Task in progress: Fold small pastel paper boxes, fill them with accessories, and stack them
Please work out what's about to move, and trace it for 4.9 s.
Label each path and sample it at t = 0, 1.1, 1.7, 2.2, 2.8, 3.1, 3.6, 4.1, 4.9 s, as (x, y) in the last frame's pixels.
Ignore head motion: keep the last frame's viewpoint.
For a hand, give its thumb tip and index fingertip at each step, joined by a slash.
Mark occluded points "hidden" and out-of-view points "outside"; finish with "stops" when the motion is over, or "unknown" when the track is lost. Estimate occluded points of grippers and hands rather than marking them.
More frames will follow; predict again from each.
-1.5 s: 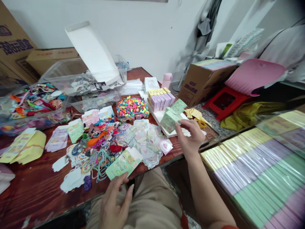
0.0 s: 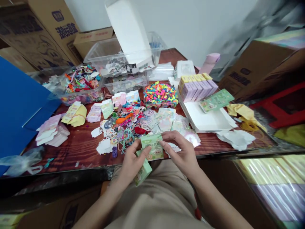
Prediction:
green paper box: (143, 172) (145, 171) (150, 154) (203, 105) (211, 101) (204, 104) stops
green paper box: (152, 147) (153, 148) (150, 147) (204, 100) (202, 104) stops
green paper box: (147, 145) (147, 145) (147, 145) (147, 145) (147, 145) (148, 145) (145, 146) (134, 174) (137, 164)
left hand: (152, 145)/(151, 140) (151, 150)/(149, 145) (144, 130)/(146, 136) (149, 134)/(146, 132) (142, 146)/(142, 144) (145, 153)/(143, 148) (144, 154)/(141, 140) (150, 179)/(151, 172) (136, 154)/(136, 146)
right hand: (162, 143)/(163, 139) (162, 142)/(159, 139) (148, 164)/(148, 144) (206, 103)/(210, 96) (202, 103)/(210, 96) (165, 131)/(163, 127) (147, 140)/(146, 131) (145, 166)/(135, 157) (140, 152)/(141, 144)

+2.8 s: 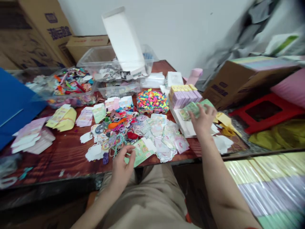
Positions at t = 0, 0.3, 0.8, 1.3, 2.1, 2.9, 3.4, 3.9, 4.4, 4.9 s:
green paper box: (196, 109) (190, 112) (190, 112) (190, 112) (190, 112) (190, 112) hidden hidden hidden hidden
green paper box: (142, 151) (140, 150) (136, 152) (125, 181) (128, 170) (126, 175) (111, 172) (74, 183) (83, 173) (113, 163)
left hand: (133, 151)/(134, 149) (137, 159)/(134, 153) (135, 160)/(133, 146) (142, 185)/(142, 178) (128, 160)/(128, 151) (122, 159)/(124, 152) (99, 168)/(98, 160) (69, 181)/(70, 169) (91, 175)/(76, 165) (118, 168)/(107, 156)
right hand: (189, 111)/(195, 105) (157, 136)/(155, 133) (139, 145)/(138, 136) (137, 171)/(127, 162) (132, 157)/(133, 150) (130, 162)/(127, 159) (119, 180)/(104, 179) (94, 158)/(92, 152) (96, 147)/(97, 149) (122, 151)/(119, 148)

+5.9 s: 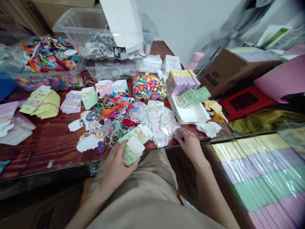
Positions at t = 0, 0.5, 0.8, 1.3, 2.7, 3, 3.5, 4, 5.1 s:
green paper box: (132, 151) (133, 155) (128, 160) (119, 161) (119, 153) (115, 148) (117, 147) (120, 149) (119, 145)
pink foil packet: (177, 132) (176, 132) (135, 157) (121, 157) hidden hidden hidden hidden hidden
red accessory: (129, 123) (129, 123) (129, 123) (129, 123) (121, 145) (120, 143) (121, 143) (124, 145) hidden
small neon pink trinket: hidden hidden hidden hidden hidden hidden hidden (158, 88) (115, 139)
left hand: (135, 157)/(127, 140) (136, 162)/(129, 143) (131, 164)/(124, 147) (128, 163)/(117, 150) (122, 155)/(114, 141) (122, 150)/(109, 138) (122, 151)/(109, 139) (125, 152)/(113, 139) (127, 145)/(112, 134)
right hand: (174, 135)/(177, 129) (180, 137)/(179, 131) (145, 159)/(139, 155) (132, 163)/(123, 155) (121, 154)/(122, 159) (143, 94)/(143, 94) (156, 84)/(156, 85) (156, 89)/(155, 90) (123, 138)/(118, 137)

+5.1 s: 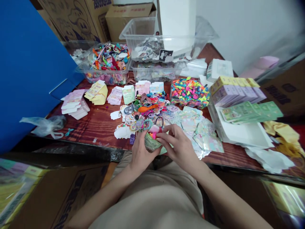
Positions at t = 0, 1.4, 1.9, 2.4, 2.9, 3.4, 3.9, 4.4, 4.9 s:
green paper box: (152, 142) (159, 147) (159, 153) (158, 153) (159, 152) (159, 147) (226, 112) stops
green paper box: (172, 137) (172, 137) (172, 137) (172, 137) (172, 137) (172, 137) (167, 140) (162, 137) (163, 139)
left hand: (159, 145)/(148, 130) (168, 158)/(157, 138) (154, 143)/(155, 139) (151, 142)/(153, 136) (154, 140)/(155, 134) (163, 135)/(161, 126) (163, 146)/(162, 136) (157, 144)/(164, 133) (160, 138)/(161, 133)
right hand: (161, 137)/(156, 134) (161, 145)/(161, 139) (163, 145)/(157, 142) (162, 145)/(158, 140) (167, 145)/(161, 140) (184, 140)/(176, 131) (251, 104)/(244, 99) (164, 139)/(163, 129) (171, 134)/(177, 121)

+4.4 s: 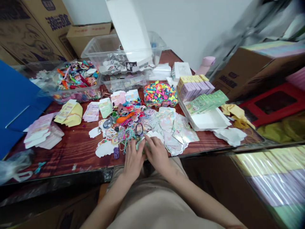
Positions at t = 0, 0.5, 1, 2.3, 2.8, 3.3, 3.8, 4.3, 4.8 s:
green paper box: (145, 142) (141, 145) (142, 162) (146, 165) (143, 171) (105, 180) (81, 181) (94, 173) (106, 171)
white die-cut card: hidden hidden hidden hidden hidden (100, 150) (103, 149) (102, 149) (98, 164)
left hand: (142, 151)/(145, 139) (139, 145)/(140, 140) (149, 165)/(150, 153) (141, 147)/(141, 142) (137, 155)/(138, 148) (96, 171)/(96, 164) (72, 176)/(70, 167) (96, 175)/(84, 167) (108, 177)/(96, 160)
right hand: (146, 145)/(144, 134) (148, 138)/(151, 125) (148, 152)/(141, 150) (150, 151)/(148, 147) (147, 160)/(141, 155) (114, 191)/(105, 188) (107, 152)/(102, 145) (107, 149)/(106, 147) (102, 162)/(102, 160)

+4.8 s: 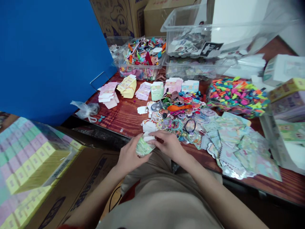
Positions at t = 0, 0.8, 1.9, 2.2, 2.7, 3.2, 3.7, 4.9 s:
green paper box: (144, 146) (140, 144) (179, 146) (185, 148) (189, 149) (188, 161) (168, 149) (165, 153)
pastel foil packet: hidden hidden (235, 138) (235, 132) (234, 135) (199, 155) hidden hidden
left hand: (148, 152)/(142, 133) (143, 151)/(136, 135) (183, 155)/(175, 134) (187, 157)/(182, 134) (191, 158)/(188, 135) (192, 167)/(192, 146) (172, 157)/(164, 136) (169, 160)/(161, 138)
right hand: (151, 137)/(150, 136) (158, 137)/(158, 137) (232, 139)/(238, 133) (227, 133)/(229, 130) (267, 137)/(252, 132) (209, 163)/(190, 150) (198, 121)/(196, 121) (185, 120)/(183, 121)

